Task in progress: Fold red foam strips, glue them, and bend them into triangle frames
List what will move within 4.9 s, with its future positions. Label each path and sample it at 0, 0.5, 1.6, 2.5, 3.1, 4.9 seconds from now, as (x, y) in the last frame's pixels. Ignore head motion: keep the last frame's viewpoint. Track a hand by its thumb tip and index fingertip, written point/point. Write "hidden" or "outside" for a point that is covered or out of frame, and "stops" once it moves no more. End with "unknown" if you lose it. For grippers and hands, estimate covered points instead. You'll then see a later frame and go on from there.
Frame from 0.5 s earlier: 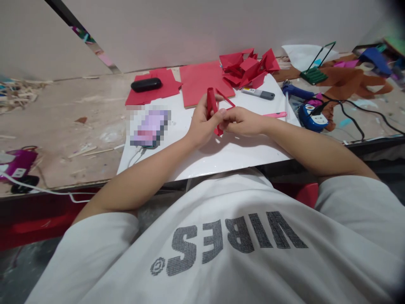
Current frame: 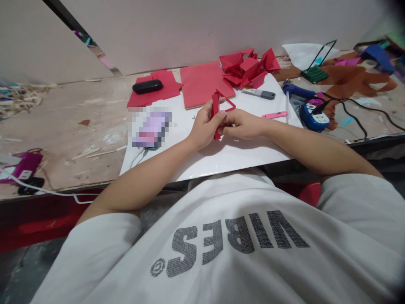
red foam strip triangle frame: (216, 113) (214, 116) (203, 110) (210, 114) (210, 115) (205, 108)
blue hot glue gun: (297, 91) (297, 91) hidden (236, 100) (236, 100) (297, 90)
right hand: (223, 132)/(221, 138) (298, 58)/(293, 65) unknown

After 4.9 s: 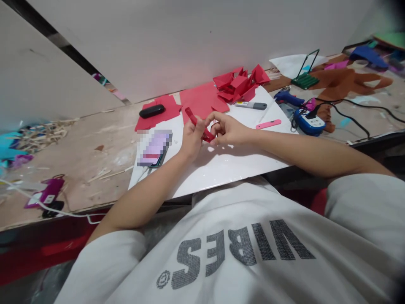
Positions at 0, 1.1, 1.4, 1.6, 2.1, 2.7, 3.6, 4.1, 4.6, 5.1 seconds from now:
red foam strip triangle frame: (200, 126) (209, 130) (211, 131) (212, 131) (214, 133) (216, 138) (217, 141) (216, 144) stops
left hand: (206, 109)/(201, 128) (224, 127)/(208, 131) (221, 126)/(214, 131) (219, 127)/(215, 131) (222, 129)/(216, 132) (227, 137)/(219, 137) unknown
right hand: (212, 148)/(208, 129) (212, 144)/(216, 142) (213, 144)/(216, 143) (213, 142)/(215, 143) (217, 143)/(219, 143) (216, 130)/(218, 124) (216, 127)/(218, 126) (216, 131)/(217, 128) stops

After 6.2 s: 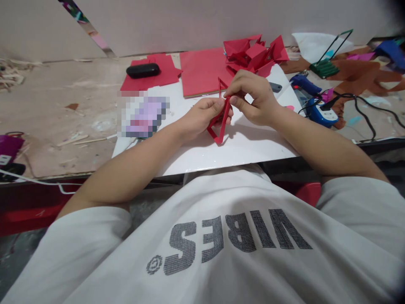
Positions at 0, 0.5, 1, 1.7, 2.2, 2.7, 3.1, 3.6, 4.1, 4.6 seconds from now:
left hand: (231, 90)/(228, 111) (232, 91)/(229, 113) (234, 93)/(230, 113) (236, 95)/(230, 113) (240, 103)/(233, 119) (235, 102)/(230, 118) (231, 94)/(227, 110) (230, 94)/(227, 109) (234, 102)/(227, 111) (230, 94)/(229, 113)
right hand: (226, 103)/(226, 99) (225, 102)/(226, 101) (228, 100)/(229, 103) (229, 101)/(226, 101) (226, 104)/(230, 105) (237, 83)/(243, 92) (235, 82)/(241, 94) (226, 97)/(238, 88) (224, 106)/(230, 101) (229, 100)/(230, 104)

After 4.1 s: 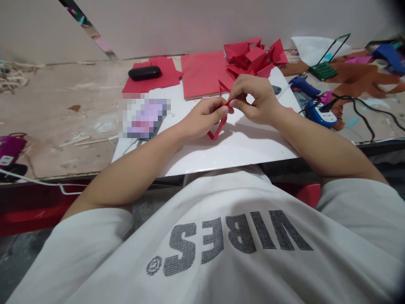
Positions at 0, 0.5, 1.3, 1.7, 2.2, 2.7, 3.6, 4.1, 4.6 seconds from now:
red foam strip triangle frame: (218, 123) (218, 129) (217, 124) (217, 119) (218, 116) (220, 116) (222, 113) (222, 116) (222, 116)
left hand: (234, 104)/(228, 113) (230, 96)/(229, 115) (230, 100)/(224, 108) (223, 90)/(219, 99) (220, 88)/(217, 100) (224, 90)/(222, 96) (223, 96)/(216, 93) (224, 97)/(215, 97) (224, 98)/(214, 97)
right hand: (224, 108)/(230, 103) (229, 102)/(230, 106) (229, 100)/(235, 98) (227, 99)/(243, 101) (230, 101)/(244, 106) (221, 105)/(229, 97) (216, 106)/(228, 95) stops

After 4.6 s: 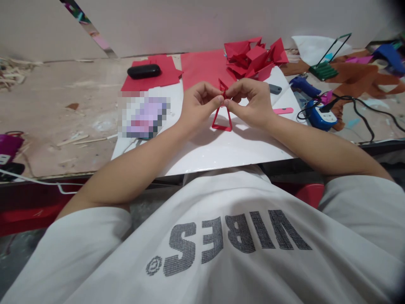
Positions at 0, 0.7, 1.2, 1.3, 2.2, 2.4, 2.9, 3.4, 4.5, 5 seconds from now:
red foam strip triangle frame: (222, 116) (222, 116) (223, 116) (223, 116) (219, 119) (218, 119) (216, 121) (213, 120) (214, 108) (215, 112)
left hand: (225, 97)/(215, 96) (226, 96)/(215, 96) (228, 96)/(215, 96) (227, 96)/(215, 97) (225, 93)/(219, 96) (224, 95)/(220, 98) (225, 94)/(220, 100) (228, 103)/(218, 103) (220, 114)/(220, 111) (222, 118)/(219, 116)
right hand: (217, 103)/(227, 97) (217, 108)/(228, 98) (217, 104)/(229, 97) (217, 104)/(228, 97) (220, 104)/(228, 88) (219, 102)/(229, 90) (220, 99)/(224, 95) (221, 100)/(229, 100) (226, 110)/(231, 105) (227, 116)/(228, 113)

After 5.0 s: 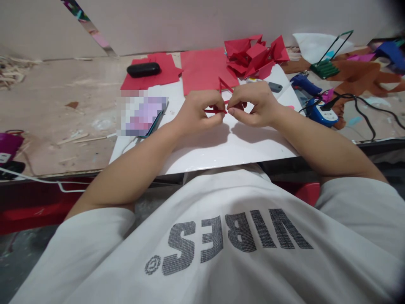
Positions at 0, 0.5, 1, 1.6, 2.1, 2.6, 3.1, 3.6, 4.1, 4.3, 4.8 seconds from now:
red foam strip triangle frame: (215, 110) (214, 112) (214, 112) (208, 126) (214, 126) (215, 126) (214, 126) (214, 129) stops
left hand: (222, 117)/(218, 114) (221, 118)/(219, 118) (221, 117)/(219, 116) (222, 113)/(221, 112) (225, 113)/(224, 110) (224, 113)/(219, 110) (225, 111)/(220, 113) (224, 112)/(221, 114) (224, 106)/(219, 110) (228, 107)/(220, 111) (228, 105)/(218, 111)
right hand: (227, 114)/(228, 111) (228, 115)/(226, 115) (226, 111)/(227, 112) (226, 113)/(231, 111) (228, 108)/(232, 104) (223, 108)/(231, 106) (222, 109)/(231, 107) stops

